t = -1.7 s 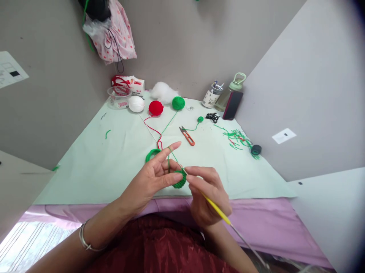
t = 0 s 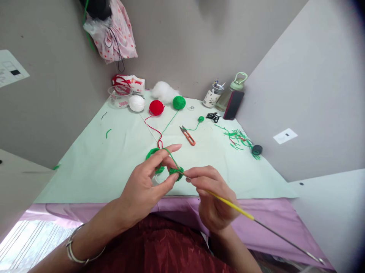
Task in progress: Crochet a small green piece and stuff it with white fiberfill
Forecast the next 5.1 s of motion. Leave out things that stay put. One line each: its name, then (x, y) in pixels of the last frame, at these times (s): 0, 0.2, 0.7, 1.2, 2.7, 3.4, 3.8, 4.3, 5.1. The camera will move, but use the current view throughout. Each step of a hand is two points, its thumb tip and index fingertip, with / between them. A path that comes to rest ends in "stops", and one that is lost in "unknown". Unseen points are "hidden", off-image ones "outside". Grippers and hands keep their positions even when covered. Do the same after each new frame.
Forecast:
small green crochet piece: (177, 174) (175, 171) (179, 168) (181, 176) (184, 180) (178, 180) (174, 171) (173, 166) (180, 180)
yellow-handled crochet hook: (231, 205) (215, 218) (190, 217) (223, 193) (217, 166) (228, 178) (195, 220) (191, 210) (216, 172)
left hand: (179, 172)/(181, 148) (176, 170)/(181, 156) (176, 166)/(177, 153) (182, 173)/(178, 144) (184, 176)/(188, 155) (180, 179)/(186, 159) (179, 170)/(181, 150) (180, 167)/(178, 146) (183, 177)/(188, 157)
right hand: (199, 187)/(188, 186) (189, 189)/(180, 185) (181, 185)/(169, 184) (195, 179)/(186, 177) (204, 164)/(198, 167) (205, 177)/(195, 177) (183, 182)/(175, 184) (179, 177)/(167, 178) (198, 169)/(191, 170)

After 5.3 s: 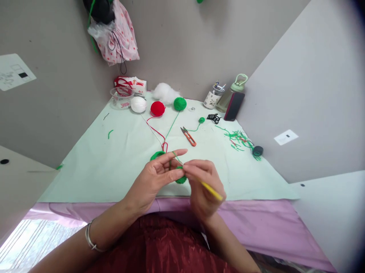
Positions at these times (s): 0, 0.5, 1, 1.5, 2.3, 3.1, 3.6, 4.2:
small green crochet piece: (181, 177) (173, 173) (174, 174) (179, 168) (168, 133) (170, 127) (189, 122) (200, 116)
yellow-handled crochet hook: (211, 190) (219, 165) (217, 163) (208, 143) (194, 130) (197, 134) (202, 133) (202, 133)
coil of green yarn: (158, 155) (158, 155) (158, 155) (158, 155) (158, 155) (158, 155) (158, 155) (175, 135)
left hand: (186, 170)/(186, 152) (178, 167)/(184, 160) (179, 168)/(184, 163) (184, 170)/(183, 163) (171, 122)/(167, 131) (167, 121)/(163, 132) (187, 116)/(181, 122) (186, 101)/(176, 109)
right hand: (187, 172)/(182, 169) (208, 162)/(201, 165) (203, 164)/(197, 166) (189, 137)/(182, 137) (181, 116)/(177, 122) (196, 123)/(190, 115) (187, 124)/(185, 123) (200, 117)/(197, 117)

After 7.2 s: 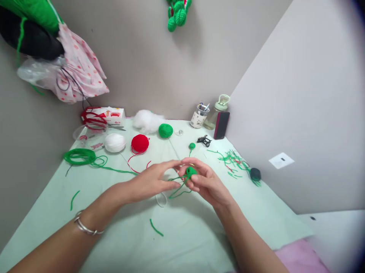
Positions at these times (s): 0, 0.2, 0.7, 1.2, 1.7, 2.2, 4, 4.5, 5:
small green crochet piece: (190, 174) (189, 171) (194, 164) (180, 170) (171, 162) (167, 166) (158, 182) stops
large clump of white fiberfill: (148, 121) (148, 121) (148, 121) (148, 121) (148, 121) (148, 121) hidden (145, 108) (142, 116)
small tuft of white fiberfill: hidden hidden hidden hidden hidden hidden (94, 122) (123, 134) (101, 128)
left hand: (182, 182)/(187, 171) (177, 178)/(174, 185) (167, 184)/(171, 183) (176, 176)/(180, 169) (166, 167)/(171, 159) (165, 169)/(169, 165) (91, 119)/(90, 127) (134, 130)/(131, 125) (107, 122)/(104, 125)
right hand: (191, 176)/(183, 162) (189, 177)/(180, 159) (197, 165)/(185, 163) (181, 172)/(179, 185) (178, 170)/(174, 181) (170, 176)/(170, 188) unknown

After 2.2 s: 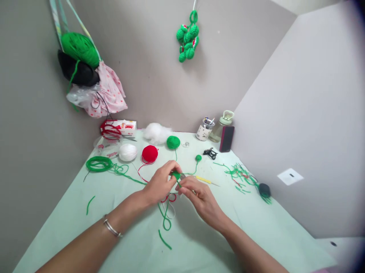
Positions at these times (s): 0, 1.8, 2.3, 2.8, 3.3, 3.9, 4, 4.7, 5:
small green crochet piece: (176, 176) (167, 191) (167, 191) (167, 191) (167, 191) (175, 179) (177, 177) (173, 167) (179, 174)
large clump of white fiberfill: (156, 133) hidden (157, 122) (153, 129) (150, 134) stops
small tuft of white fiberfill: hidden (115, 134) (139, 145) (121, 139) (130, 150) (161, 173) (166, 176) (164, 173) (168, 180)
left hand: (174, 179)/(178, 175) (113, 132)/(111, 138) (148, 142)/(145, 137) (126, 134)/(123, 136) (139, 151)/(137, 141) (173, 169)/(174, 168) (176, 173)/(178, 171) (177, 170)/(177, 168) (181, 175)/(180, 176)

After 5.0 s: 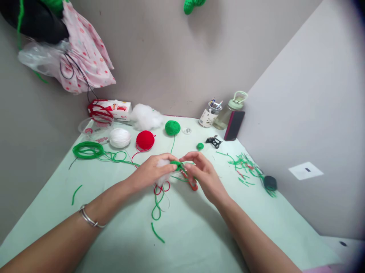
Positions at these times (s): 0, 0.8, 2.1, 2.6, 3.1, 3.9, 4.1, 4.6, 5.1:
small green crochet piece: (177, 165) (184, 162) (177, 166) (187, 165) (175, 170) (183, 166) (179, 168) (185, 164) (176, 171)
small tuft of white fiberfill: (163, 172) (176, 175) (169, 180) (178, 179) (172, 183) (184, 185) (179, 185) (181, 181) (172, 185)
left hand: (179, 167)/(178, 168) (181, 169)/(176, 160) (175, 170)/(169, 165) (186, 169)/(182, 166) (176, 173)/(170, 170) (183, 172)/(179, 167) (178, 172)/(173, 168) (184, 168)/(179, 167) (176, 173)/(171, 170)
right hand: (185, 163)/(187, 164) (183, 162)/(190, 173) (177, 179)/(182, 181) (184, 171)/(194, 178) (175, 178)/(184, 183) (184, 167)/(191, 178) (185, 177)/(186, 180) (183, 172)/(192, 177) (179, 184)/(185, 185)

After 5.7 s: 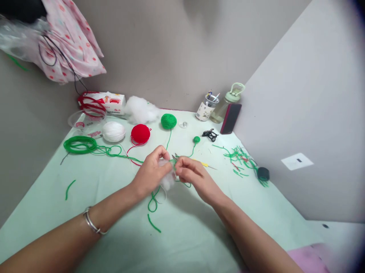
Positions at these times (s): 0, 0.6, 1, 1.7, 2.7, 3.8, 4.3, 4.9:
small green crochet piece: (173, 162) (178, 160) (181, 158) (181, 159) (179, 161) (174, 162) (179, 162) (173, 160)
small tuft of white fiberfill: (167, 175) (184, 170) (179, 173) (179, 171) (177, 174) (171, 173) (175, 170) hidden
left hand: (175, 165)/(168, 161) (181, 159)/(178, 158) (176, 164)/(174, 160) (179, 160)/(175, 161) (182, 163)/(171, 162) (176, 165)/(169, 161) (184, 165)/(174, 160) (175, 160)/(166, 161)
right hand: (177, 170)/(181, 175) (177, 161)/(191, 169) (182, 166)/(186, 172) (179, 170)/(192, 172) (180, 169)/(192, 172) (176, 179)/(185, 177) (179, 170)/(191, 172) (182, 166)/(188, 173)

